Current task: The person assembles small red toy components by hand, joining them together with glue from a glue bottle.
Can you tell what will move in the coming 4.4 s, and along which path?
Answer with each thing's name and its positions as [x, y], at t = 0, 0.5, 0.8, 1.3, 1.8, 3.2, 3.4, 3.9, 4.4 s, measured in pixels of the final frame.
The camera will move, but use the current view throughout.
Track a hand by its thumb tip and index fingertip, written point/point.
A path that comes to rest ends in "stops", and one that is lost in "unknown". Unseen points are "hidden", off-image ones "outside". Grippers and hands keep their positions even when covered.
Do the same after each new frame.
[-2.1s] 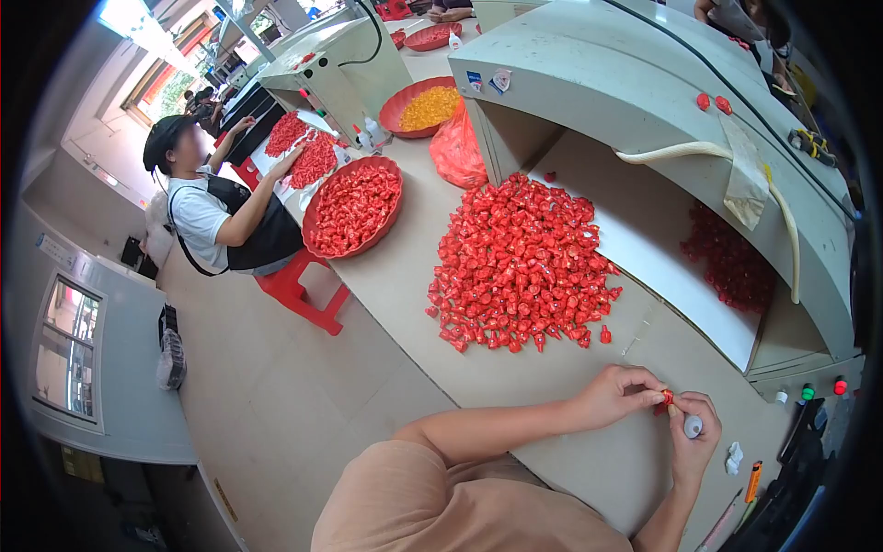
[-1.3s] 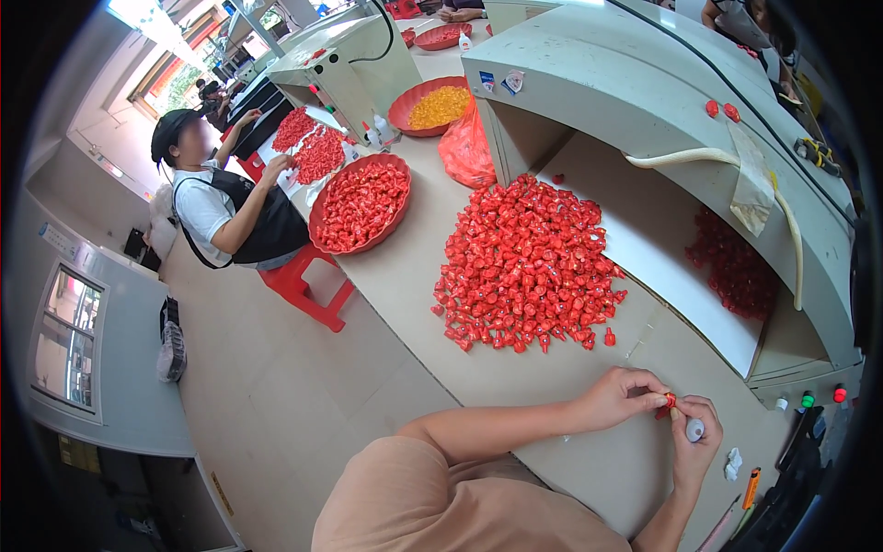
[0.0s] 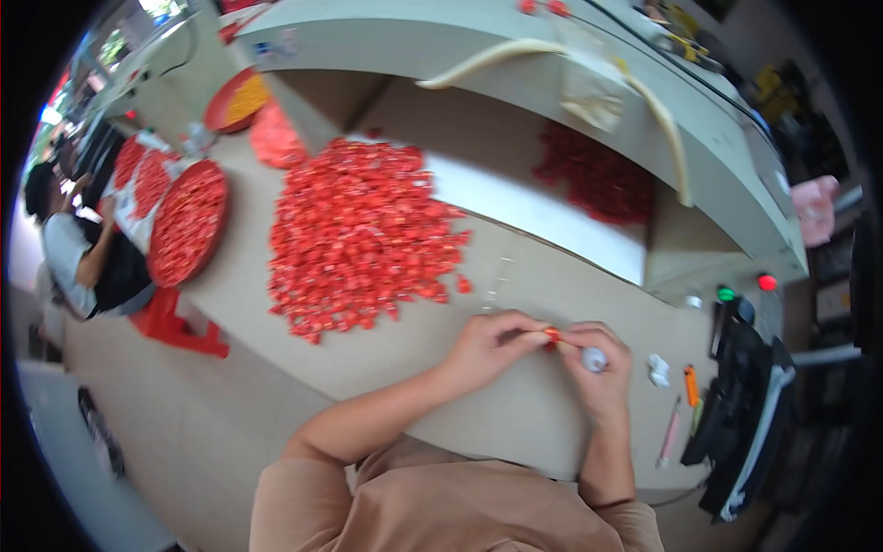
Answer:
small white glue bottle: [593, 359] [596, 365] [598, 363] [584, 367] [592, 364] [600, 345] [598, 345] [598, 342] [605, 336]
left hand: [543, 337]/[546, 331] [543, 343]/[549, 336] [545, 343]/[550, 334] [533, 343]/[540, 334] [539, 342]/[547, 333] [540, 327]/[541, 335] [540, 331]/[540, 338] [541, 328]/[542, 336] [543, 330]/[549, 310]
right hand: [565, 346]/[568, 337] [565, 354]/[569, 340] [568, 351]/[570, 338] [560, 357]/[561, 345] [564, 355]/[566, 339] [570, 342]/[567, 329] [568, 344]/[565, 332] [566, 339]/[563, 329] [577, 329]/[572, 318]

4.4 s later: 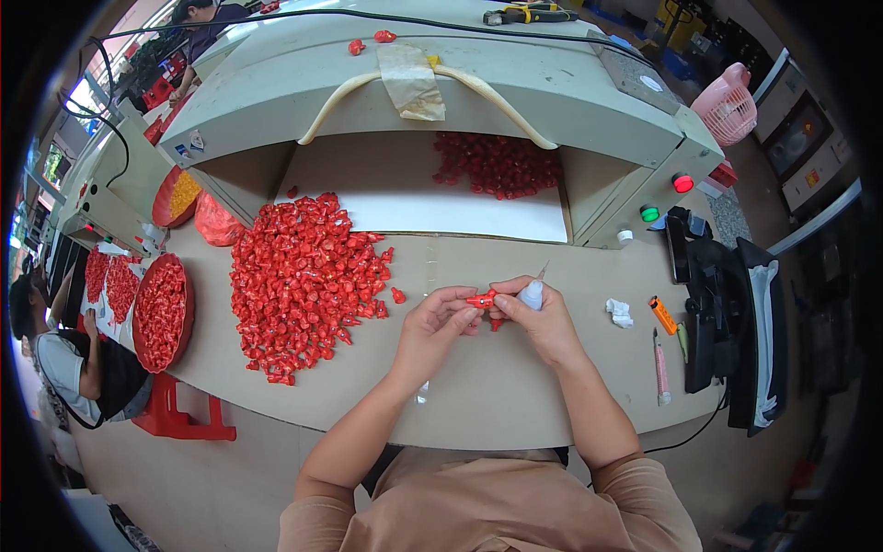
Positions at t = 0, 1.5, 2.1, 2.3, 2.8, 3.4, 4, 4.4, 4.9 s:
small white glue bottle: [531, 294] [522, 302] [523, 303] [524, 302] [522, 302] [525, 302] [523, 305] [523, 303] [564, 279]
small red toy figure: [480, 299] [480, 308] [482, 311] [483, 312] [482, 311] [483, 305] [479, 307] [477, 304] [454, 295]
left hand: [469, 309]/[471, 290] [464, 315]/[467, 303] [467, 319]/[473, 307] [469, 321]/[474, 309] [468, 321]/[472, 310] [466, 315]/[471, 301] [467, 317]/[469, 304] [465, 313]/[468, 301] [445, 304]/[446, 290]
right hand: [501, 297]/[495, 290] [492, 312]/[488, 304] [492, 316]/[487, 307] [492, 317]/[488, 309] [492, 317]/[487, 311] [491, 311]/[489, 304] [491, 315]/[488, 304] [491, 310]/[487, 300] [541, 264]/[530, 266]

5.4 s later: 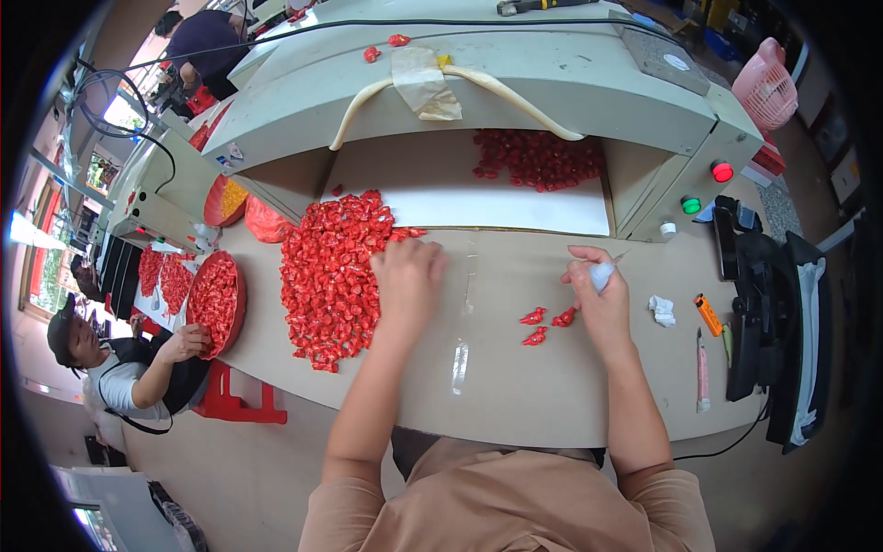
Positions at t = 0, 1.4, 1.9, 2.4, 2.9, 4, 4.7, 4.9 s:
small white glue bottle: [600, 275] [566, 309] [558, 313] stops
left hand: [447, 266]/[443, 256] [493, 289]/[501, 299] [495, 292]/[502, 303] [496, 293]/[505, 303] [494, 290]/[504, 297] [487, 285]/[501, 289] [486, 286]/[499, 280] [486, 284]/[499, 277]
right hand: [572, 265]/[571, 259] [545, 317]/[569, 295] [533, 322]/[559, 301] stops

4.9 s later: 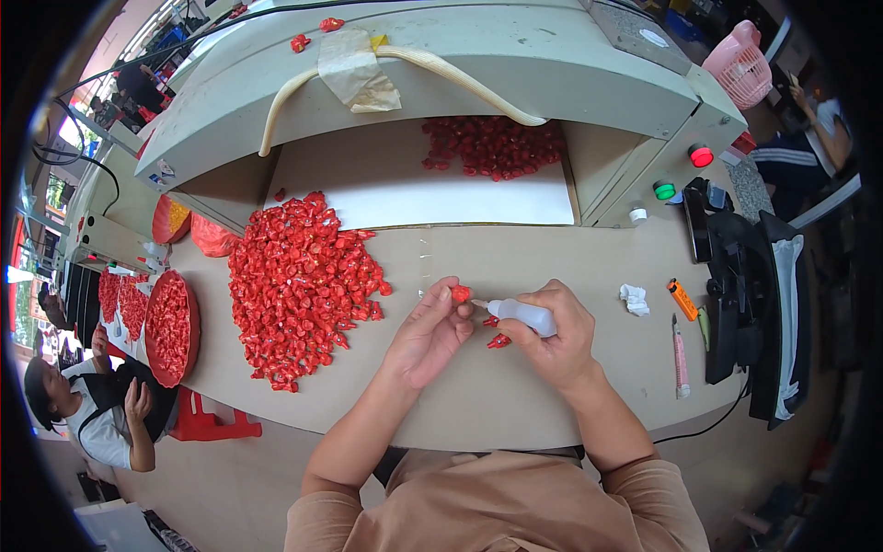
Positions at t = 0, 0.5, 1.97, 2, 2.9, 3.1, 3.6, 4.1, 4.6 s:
small white glue bottle: [524, 316] [545, 226] [544, 304] [545, 304] [550, 314] [545, 316] [540, 311] [542, 309] [536, 331]
red toy body piece: [459, 294] [445, 285] [473, 293] [473, 294] [482, 298] [476, 296] [477, 296] [477, 295] [486, 301]
left hand: [442, 289]/[456, 280] [426, 281]/[444, 289] [458, 298]/[472, 294] [459, 299]/[473, 294] [465, 301]/[477, 298] [459, 296]/[478, 293] [460, 299]/[478, 295] [459, 298]/[474, 293] [466, 303]/[480, 303]
right hand: [495, 325]/[525, 303] [523, 231]/[534, 221] [506, 300]/[502, 284] [506, 300]/[503, 285] [515, 305]/[513, 292] [515, 302]/[511, 291] [508, 304]/[508, 292] stops

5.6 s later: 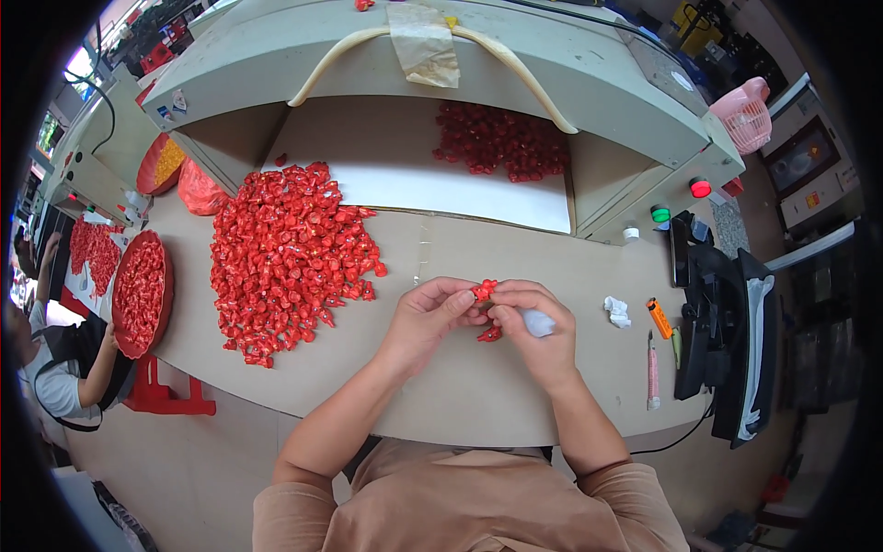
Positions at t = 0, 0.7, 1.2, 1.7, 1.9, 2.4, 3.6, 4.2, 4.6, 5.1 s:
small white glue bottle: [537, 322] [545, 295] [439, 242] [465, 257] [484, 268] [469, 295] [563, 317] [560, 324] [554, 317] [556, 325]
red toy body piece: [480, 293] [382, 234] [337, 219] [335, 219] [337, 219] [341, 219] [496, 318] [500, 321] [499, 317] [500, 329]
red toy head piece: [490, 286] [421, 292] [421, 292] [421, 292] [421, 292] [424, 304] [493, 319] [496, 317] [505, 309] [511, 318]
left hand: [461, 292]/[472, 285] [364, 241]/[385, 237] [320, 234]/[338, 229] [319, 231]/[338, 227] [320, 230]/[339, 228] [330, 230]/[348, 226] [479, 309]/[492, 318] [483, 314]/[494, 317] [487, 317]/[493, 313] [488, 332]/[494, 324]
right hand: [500, 309]/[499, 290] [517, 290]/[516, 281] [424, 262]/[438, 254] [449, 277]/[452, 269] [463, 281]/[459, 272] [456, 302]/[449, 291] [526, 319]/[523, 308] [518, 328]/[519, 315] [515, 319]/[521, 309] [517, 331]/[519, 323]

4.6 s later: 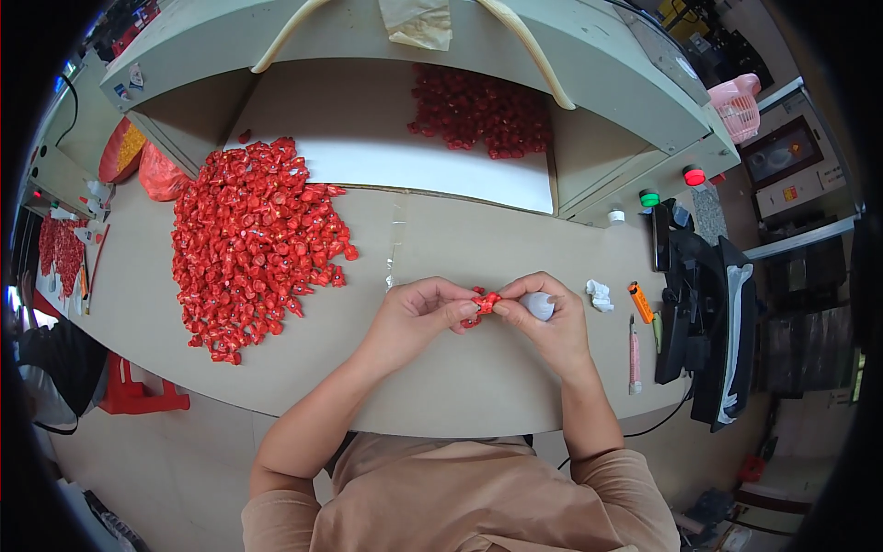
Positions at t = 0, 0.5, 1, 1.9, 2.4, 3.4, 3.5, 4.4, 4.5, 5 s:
small white glue bottle: [539, 305] [542, 313] [535, 317] [547, 313] [537, 309] [532, 311] [533, 311] [533, 322] [533, 322] [528, 316]
left hand: [468, 305]/[474, 301] [470, 321]/[476, 312] [465, 324]/[471, 310] [484, 312]/[486, 305] [476, 312]/[479, 305] [473, 311]/[476, 303] [472, 310]/[476, 303] [469, 321]/[473, 311] stops
right hand: [498, 307]/[504, 296] [500, 319]/[502, 311] [494, 321]/[496, 312] [509, 310]/[518, 303] [500, 311]/[509, 303] [495, 313]/[504, 305] [494, 314]/[504, 306] [495, 320]/[502, 313] [495, 320]/[500, 314] [488, 314]/[497, 306]

